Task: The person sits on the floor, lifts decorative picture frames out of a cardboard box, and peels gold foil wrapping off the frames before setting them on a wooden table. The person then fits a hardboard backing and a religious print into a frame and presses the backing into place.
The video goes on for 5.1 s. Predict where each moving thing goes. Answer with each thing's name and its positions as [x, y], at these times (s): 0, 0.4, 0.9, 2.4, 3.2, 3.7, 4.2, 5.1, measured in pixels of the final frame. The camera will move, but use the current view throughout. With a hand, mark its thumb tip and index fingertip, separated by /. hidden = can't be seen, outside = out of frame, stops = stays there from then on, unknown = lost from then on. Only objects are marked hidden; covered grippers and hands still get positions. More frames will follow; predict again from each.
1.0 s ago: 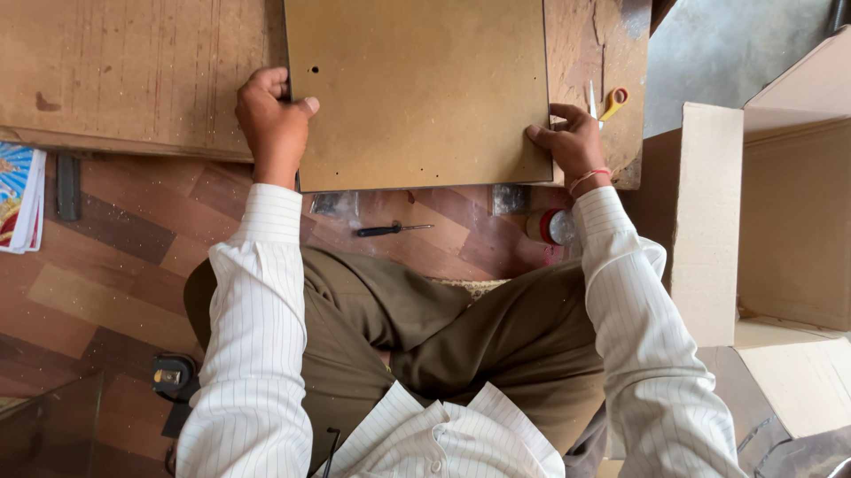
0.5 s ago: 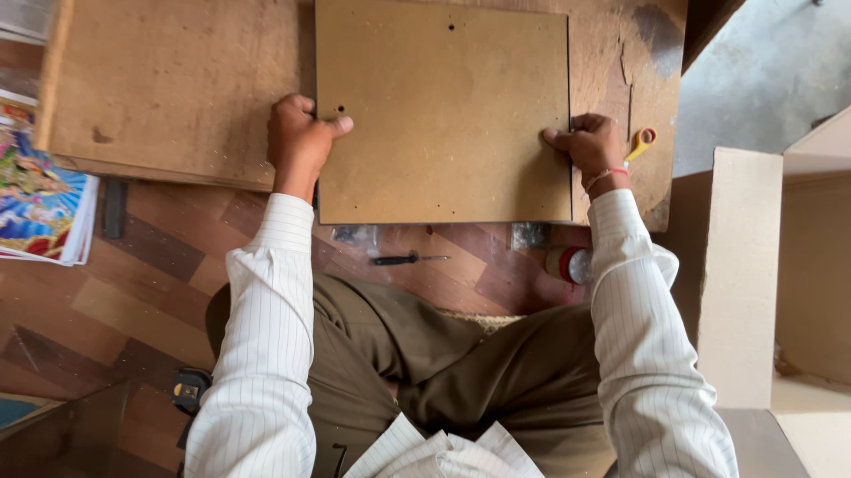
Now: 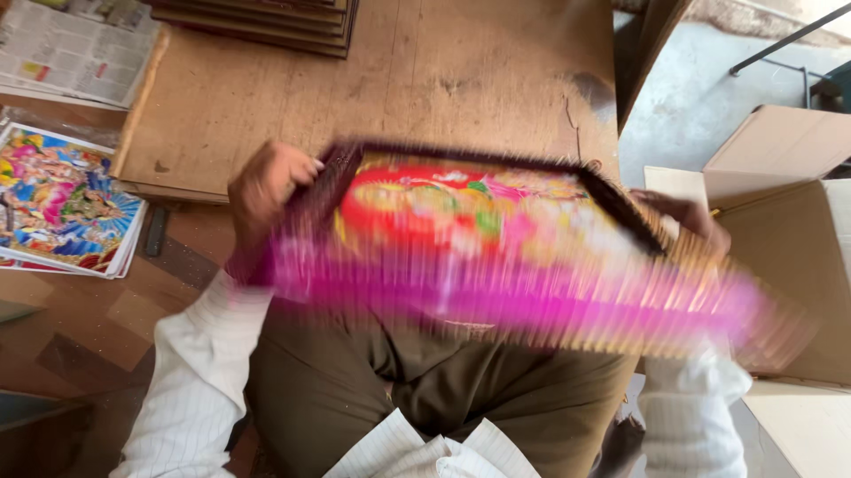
pink and gold picture frame with hardboard backing: [492, 239] [515, 423] [508, 412] [428, 315] [424, 332] stops
left hand: [321, 168]/[306, 172] [346, 265]/[326, 268] [328, 300]/[301, 312] [343, 235]/[318, 223] [425, 306]/[428, 272] [428, 275]/[438, 250] [368, 255]/[361, 265] [356, 262]/[355, 264]
right hand: [661, 213]/[655, 212] [643, 275]/[662, 292] [656, 302]/[683, 315] [511, 248]/[531, 234] [508, 248]/[525, 219] [475, 283]/[491, 245] [430, 369]/[429, 359] [409, 315]/[406, 307]

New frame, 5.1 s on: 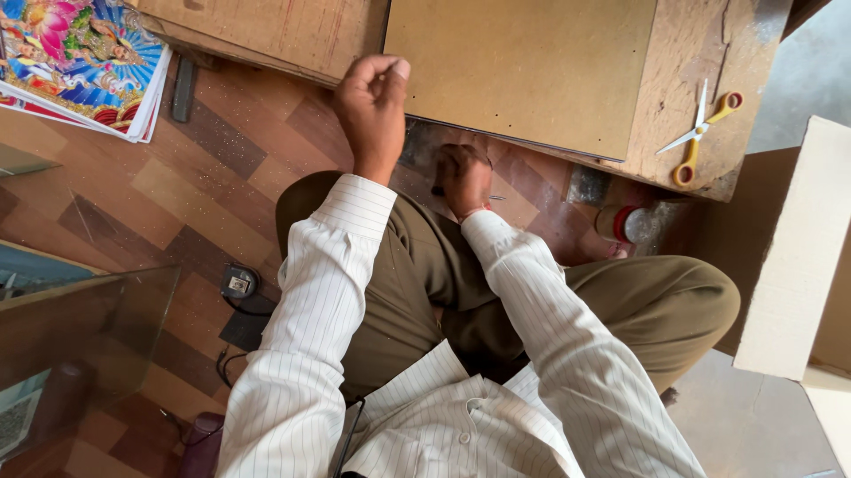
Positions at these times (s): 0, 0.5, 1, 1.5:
left hand: [405, 59]/[403, 62] [439, 71]/[432, 73] [445, 72]/[438, 77] [411, 58]/[403, 61]
right hand: [444, 150]/[442, 140] [520, 131]/[521, 119] [519, 105]/[519, 96] [572, 157]/[579, 144]

